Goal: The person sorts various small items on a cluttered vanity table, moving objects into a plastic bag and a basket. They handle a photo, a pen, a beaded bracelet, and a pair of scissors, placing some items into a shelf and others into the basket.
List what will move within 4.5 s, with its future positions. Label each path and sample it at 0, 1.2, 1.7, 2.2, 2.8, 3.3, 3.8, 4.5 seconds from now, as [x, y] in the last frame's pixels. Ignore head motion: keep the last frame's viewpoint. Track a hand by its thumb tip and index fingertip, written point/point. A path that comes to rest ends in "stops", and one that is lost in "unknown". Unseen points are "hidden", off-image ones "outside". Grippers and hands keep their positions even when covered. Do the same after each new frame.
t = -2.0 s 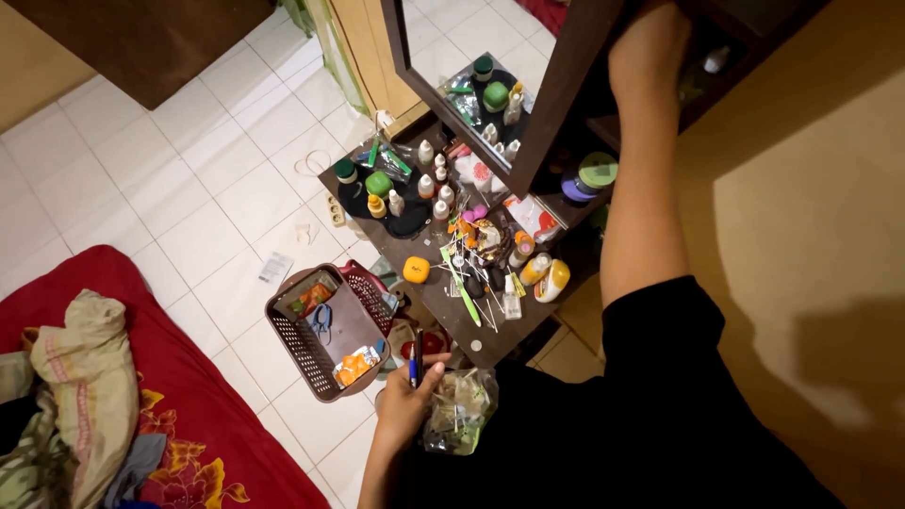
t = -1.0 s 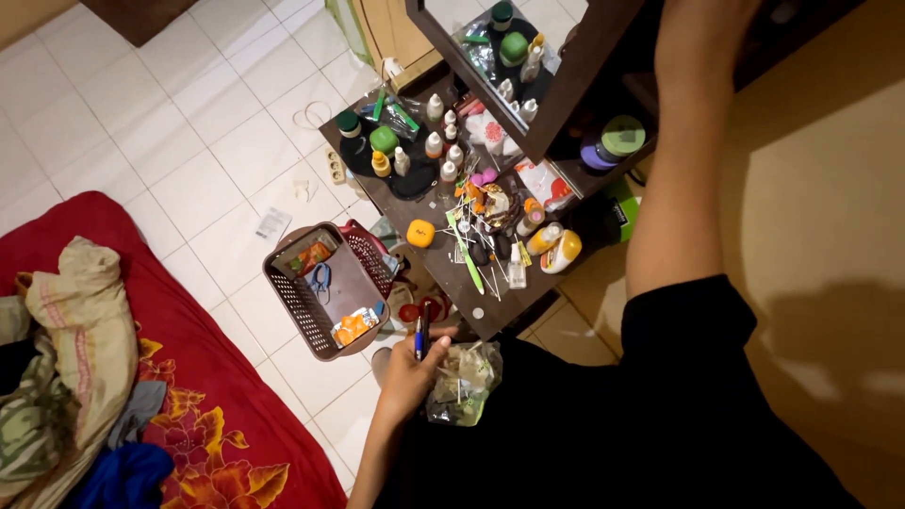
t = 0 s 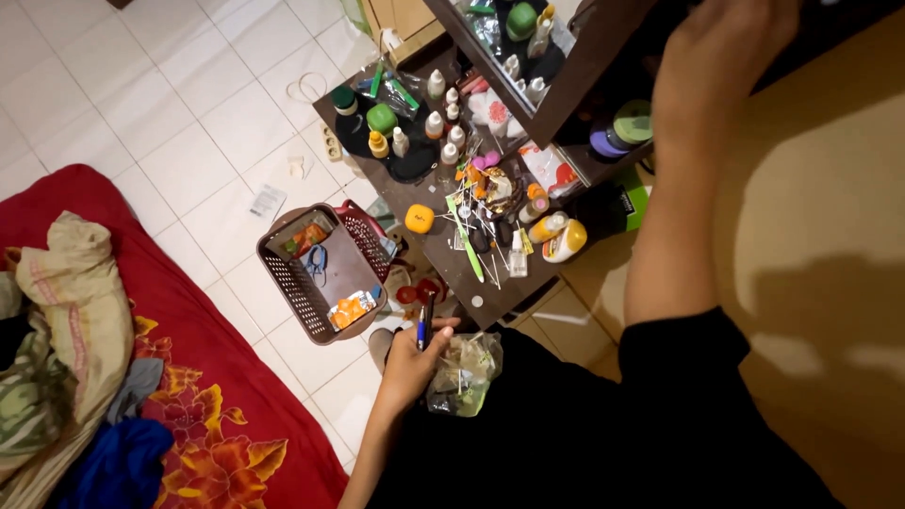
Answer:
blue and black pen: [423, 325] [391, 329] [368, 339] [311, 374] [263, 373] [246, 322] [343, 330] [403, 325]
clear plastic bag with green label: [464, 373] [433, 369] [406, 382] [349, 399] [300, 381] [289, 323] [378, 337] [428, 331]
pink contact lens case: [486, 160] [484, 170] [460, 208] [347, 279] [337, 323] stops
left hand: [450, 328]/[459, 324] [416, 326]/[425, 322] [391, 337]/[402, 333] [330, 368]/[339, 365] [281, 365]/[288, 359] [264, 314]/[268, 306] [350, 332]/[346, 329] [405, 333]/[400, 325]
right hand: [719, 32]/outside [492, 183]/[497, 156] [476, 221]/[477, 197] [356, 283]/[349, 274] [351, 309]/[346, 309] [289, 317]/[300, 287] [393, 327]/[391, 309] [464, 266]/[477, 266]

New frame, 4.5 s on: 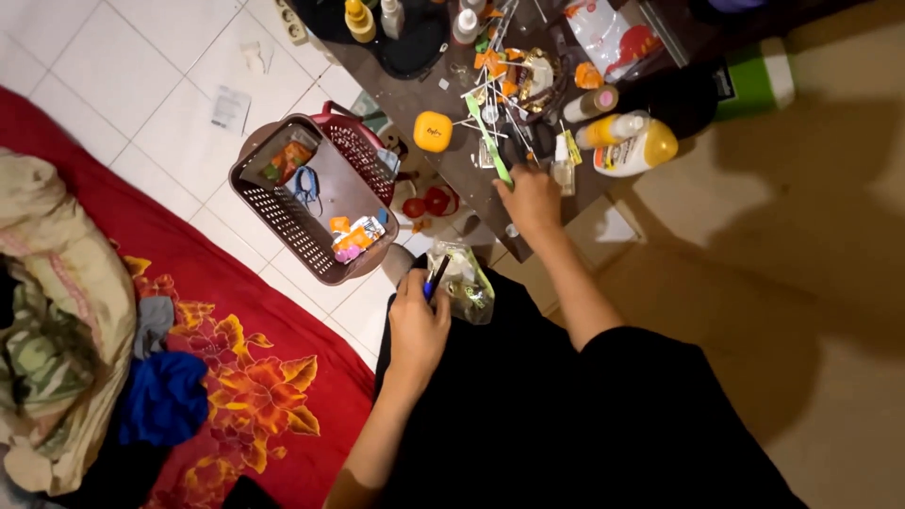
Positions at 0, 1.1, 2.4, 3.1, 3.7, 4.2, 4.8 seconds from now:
blue and black pen: [434, 280] [409, 289] [320, 300] [379, 290] [437, 345] [486, 343] [500, 356]
clear plastic bag with green label: [465, 284] [442, 280] [355, 286] [419, 280] [519, 398] [565, 415] [578, 424]
beaded bracelet: [537, 83] [537, 83] [537, 83] [540, 58] [573, 246] [597, 281] [592, 285]
left hand: [438, 290]/[431, 280] [423, 293]/[411, 289] [333, 303]/[324, 299] [391, 299]/[383, 294] [488, 332]/[437, 255] [532, 338]/[534, 344] [542, 351]/[540, 345]
right hand: [494, 186]/[510, 185] [471, 219]/[478, 199] [515, 111]/[516, 111] [560, 67]/[565, 71] [613, 195]/[601, 235] [691, 261]/[638, 262] [670, 264]/[639, 244]

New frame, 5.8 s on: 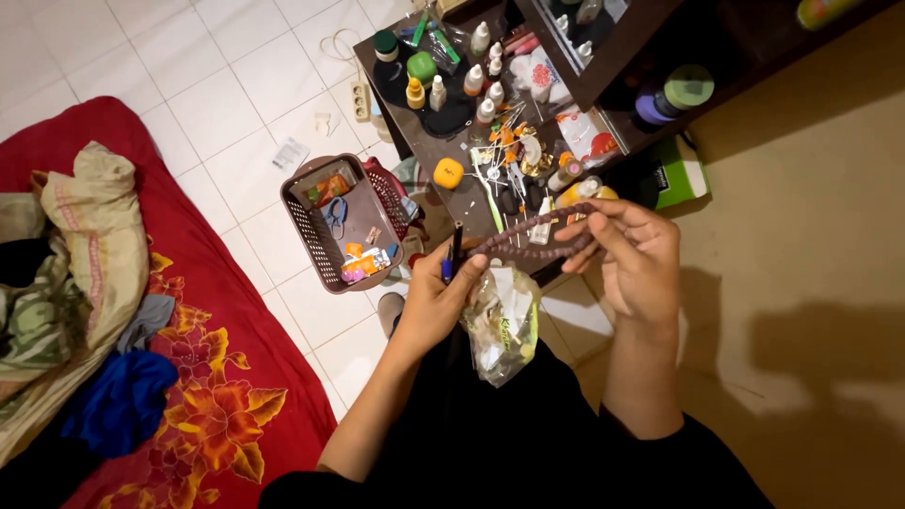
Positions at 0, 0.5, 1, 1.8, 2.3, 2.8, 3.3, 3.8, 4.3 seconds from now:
blue and black pen: [451, 259] [398, 286] [270, 294] [240, 322] [316, 328] [343, 293] [389, 252] [429, 251] [471, 249]
clear plastic bag with green label: [503, 322] [423, 366] [309, 371] [294, 346] [329, 307] [369, 314] [442, 281] [475, 268] [500, 278]
beaded bracelet: [537, 235] [446, 290] [408, 349] [343, 306] [377, 284] [422, 276] [452, 256] [481, 236] [508, 218]
left hand: [482, 259]/[487, 251] [428, 295]/[430, 289] [300, 303]/[300, 252] [267, 345]/[260, 300] [323, 343]/[319, 316] [344, 305]/[354, 291] [415, 254]/[423, 240] [453, 248]/[460, 237] [482, 258]/[490, 247]
right hand: [594, 214]/[585, 204] [435, 292]/[434, 250] [415, 288]/[408, 278] [287, 318]/[322, 282] [358, 298]/[371, 288] [391, 284]/[403, 275] [505, 217]/[498, 223] [515, 210]/[518, 232] [491, 235]/[494, 222]

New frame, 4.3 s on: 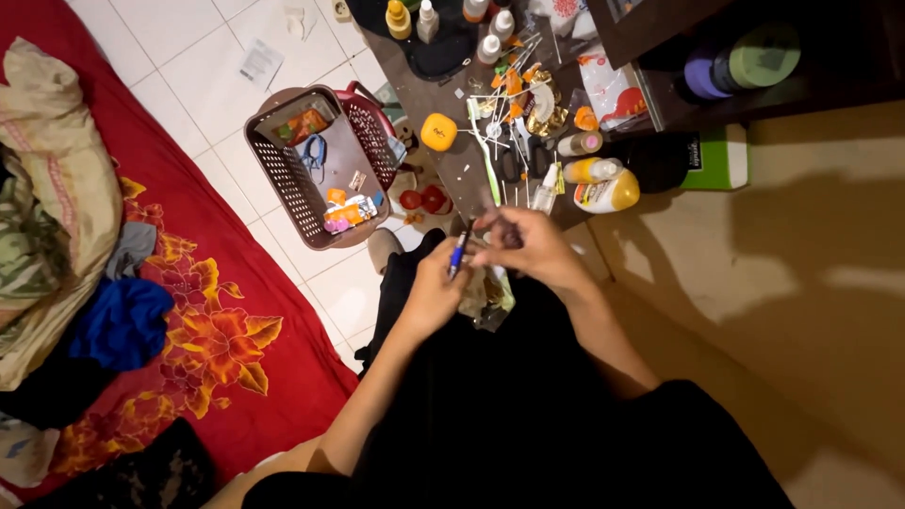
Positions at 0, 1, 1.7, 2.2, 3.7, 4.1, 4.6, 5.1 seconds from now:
blue and black pen: [458, 253] [412, 271] [405, 287] [423, 290] [201, 449] outside outside outside
clear plastic bag with green label: [489, 290] [451, 298] [447, 315] [463, 324] [275, 484] outside [9, 446] outside
beaded bracelet: [502, 232] hidden hidden hidden hidden [144, 494] outside outside
black-handled scissors: [522, 153] [522, 153] [520, 129] [552, 129] [255, 417] outside outside outside
left hand: [471, 264]/[480, 253] [429, 280]/[442, 266] [424, 295]/[436, 281] [439, 301]/[450, 289] [216, 431]/[245, 434] outside outside outside
right hand: [481, 252]/[486, 230] [524, 158]/[542, 129] [521, 156]/[536, 147] [566, 129]/[574, 134] [278, 410]/[287, 354] outside/[106, 471] [6, 406]/outside outside

